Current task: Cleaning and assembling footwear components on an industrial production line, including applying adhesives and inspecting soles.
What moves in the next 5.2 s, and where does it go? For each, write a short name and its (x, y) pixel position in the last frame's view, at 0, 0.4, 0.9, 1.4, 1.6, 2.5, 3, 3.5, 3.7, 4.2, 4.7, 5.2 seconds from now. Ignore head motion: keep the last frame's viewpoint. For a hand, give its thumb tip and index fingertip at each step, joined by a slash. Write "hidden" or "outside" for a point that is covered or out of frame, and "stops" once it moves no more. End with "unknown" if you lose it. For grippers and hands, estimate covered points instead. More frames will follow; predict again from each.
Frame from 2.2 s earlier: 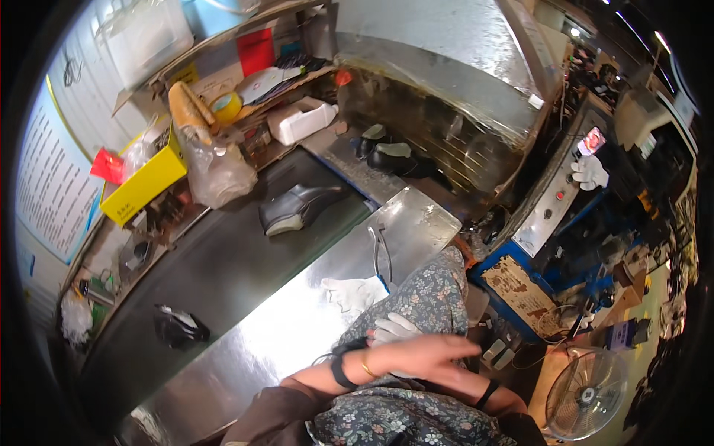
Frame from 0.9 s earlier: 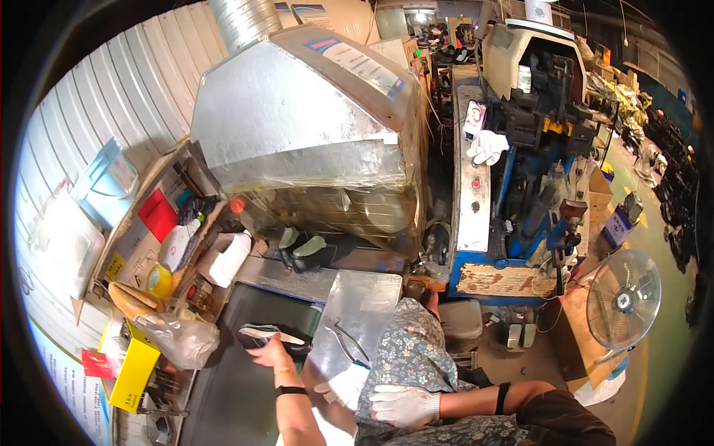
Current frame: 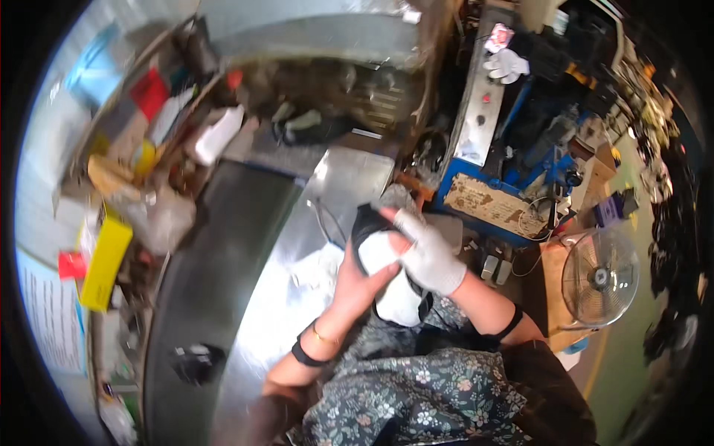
black ankle boot with white insole: (387, 268) (381, 271) (403, 266) (398, 281) (399, 275) (368, 286) (376, 278) (384, 291) (391, 290) (384, 283) (396, 284) (463, 321)
left hand: (399, 279)/(370, 234) (396, 246)/(364, 203) (400, 230)/(385, 196) (397, 259)/(380, 231) (396, 250)/(378, 225) (339, 248)/(331, 260) (357, 285)/(350, 277) (367, 215)/(386, 215) (391, 230)/(393, 219) (394, 230)/(399, 219) (418, 259)/(413, 218) (380, 280)/(381, 261)
right hand: (393, 238)/(390, 208) (389, 234)/(386, 202) (437, 242)/(433, 246) (407, 265)/(413, 259) (402, 252)/(411, 250) (373, 290)/(388, 247) (383, 286)/(402, 245) (413, 261)/(404, 244) (404, 216)/(386, 214) (400, 228)/(387, 220) (425, 246)/(404, 215) (533, 293)/(506, 292)

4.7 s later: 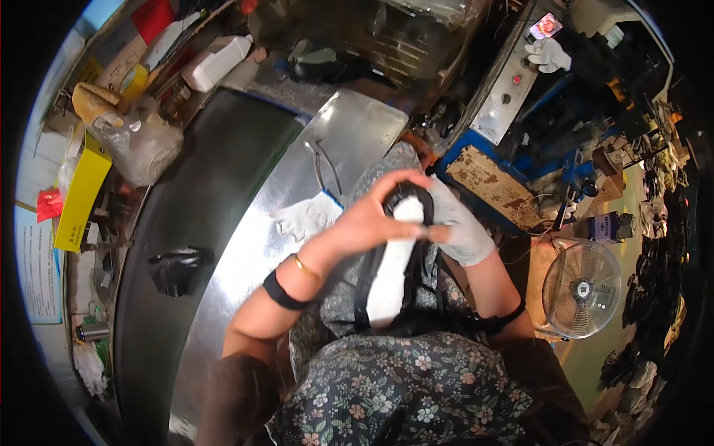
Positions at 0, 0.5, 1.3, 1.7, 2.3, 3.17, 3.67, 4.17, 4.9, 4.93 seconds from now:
black ankle boot with white insole: (395, 256) (449, 303) (338, 70) stops
black ankle boot with white insole: (180, 271) (180, 271) (172, 268) (263, 202) (394, 297) (398, 254) (404, 256) (393, 260) (403, 266) (401, 267)
left hand: (424, 230)/(427, 183) (374, 245)/(379, 223) (189, 247)/(173, 278) (281, 273)/(247, 218) (392, 201)/(400, 194) (400, 234)/(381, 192) (373, 209)/(378, 183) (372, 263)/(350, 227) (412, 229)/(408, 202) (416, 233)/(412, 204)
right hand: (435, 219)/(416, 176) (525, 292)/(497, 282) (361, 121)/(361, 112) (414, 167)/(412, 134) (416, 279)/(415, 239) (410, 238)/(418, 221) (413, 252)/(421, 211) (400, 264)/(422, 222) (432, 217)/(409, 206) (422, 211)/(402, 203)

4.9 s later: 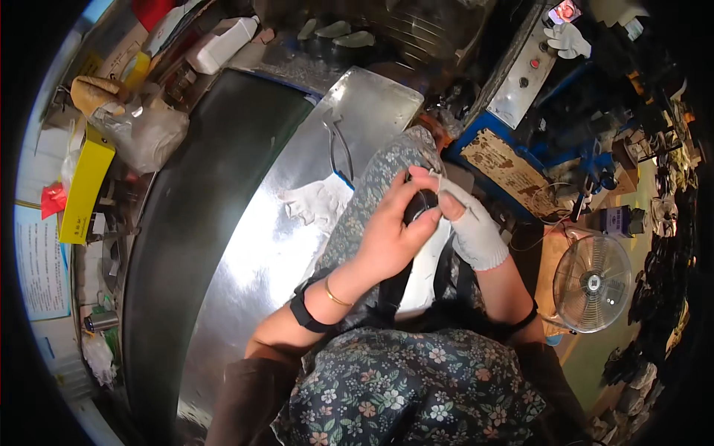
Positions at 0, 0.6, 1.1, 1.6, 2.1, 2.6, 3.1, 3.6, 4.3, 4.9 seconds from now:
black ankle boot with white insole: (421, 254) (416, 240) (492, 231) (482, 180) (388, 46) (382, 45) stops
pale green flip-top water bottle: hidden hidden hidden hidden (162, 99) (162, 99) (162, 99) (158, 124) (262, 94) (386, 184)
left hand: (434, 217)/(431, 186) (435, 252)/(431, 173) (486, 326)/(529, 263) (328, 185)/(329, 174) (264, 122)/(257, 110) (187, 77)/(164, 79) (187, 82)/(168, 71) (164, 111)/(143, 135) (263, 91)/(258, 92) (410, 237)/(386, 166)
right hand: (443, 194)/(421, 184) (434, 204)/(427, 174) (529, 238)/(481, 208) (491, 226)/(506, 199) (380, 62)/(409, 52) (386, 93)/(392, 79) (386, 93)/(393, 80) (382, 94)/(390, 81) (379, 93)/(386, 84) (396, 189)/(384, 145)

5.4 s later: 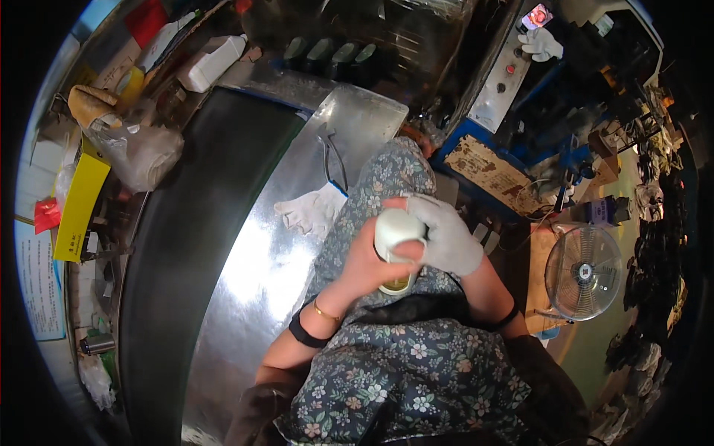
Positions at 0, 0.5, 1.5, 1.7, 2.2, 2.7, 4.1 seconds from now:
pale green flip-top water bottle: (398, 248) (404, 264) (449, 336) (461, 338) (453, 333) (445, 330) (466, 332)
left hand: (416, 268)/(399, 223) (409, 277)/(410, 222) (448, 384)/(462, 298) (425, 370)/(436, 299) (402, 357)/(409, 306) (394, 356)/(396, 320) (474, 339)/(472, 327)
right hand: (398, 252)/(389, 207) (402, 228)/(406, 215) (408, 209)/(404, 208) stops

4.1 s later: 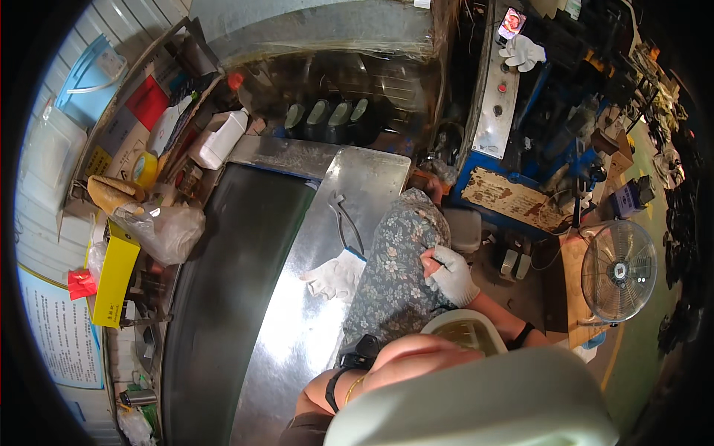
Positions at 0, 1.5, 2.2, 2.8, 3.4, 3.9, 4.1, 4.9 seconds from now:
pale green flip-top water bottle: (469, 385) (473, 384) (477, 379) (481, 376) (482, 383) (492, 383) (497, 383) (503, 383)
left hand: (465, 395)/(462, 385) (451, 404)/(446, 397) (452, 394)/(452, 386) (437, 393)/(437, 389) (442, 391)/(440, 385) (462, 390)/(458, 385) (465, 401)/(460, 396) (462, 399)/(458, 393)

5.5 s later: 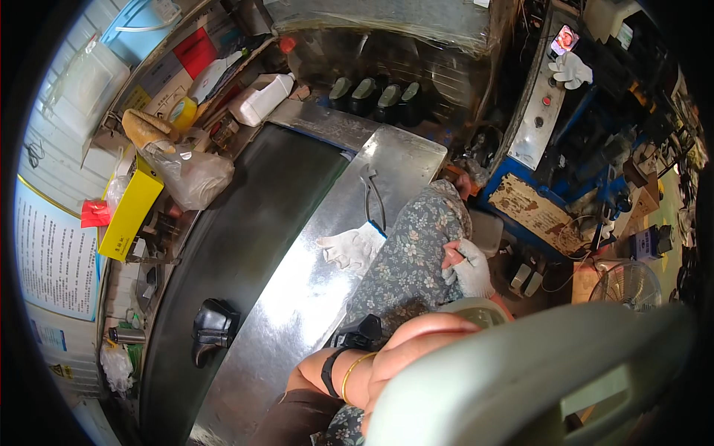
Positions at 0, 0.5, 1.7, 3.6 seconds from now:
pale green flip-top water bottle: (508, 377) (521, 371) (513, 385) (484, 335)
left hand: (472, 380)/(472, 375) (473, 382)/(471, 375) (462, 386)/(465, 378) (474, 396)/(442, 334)

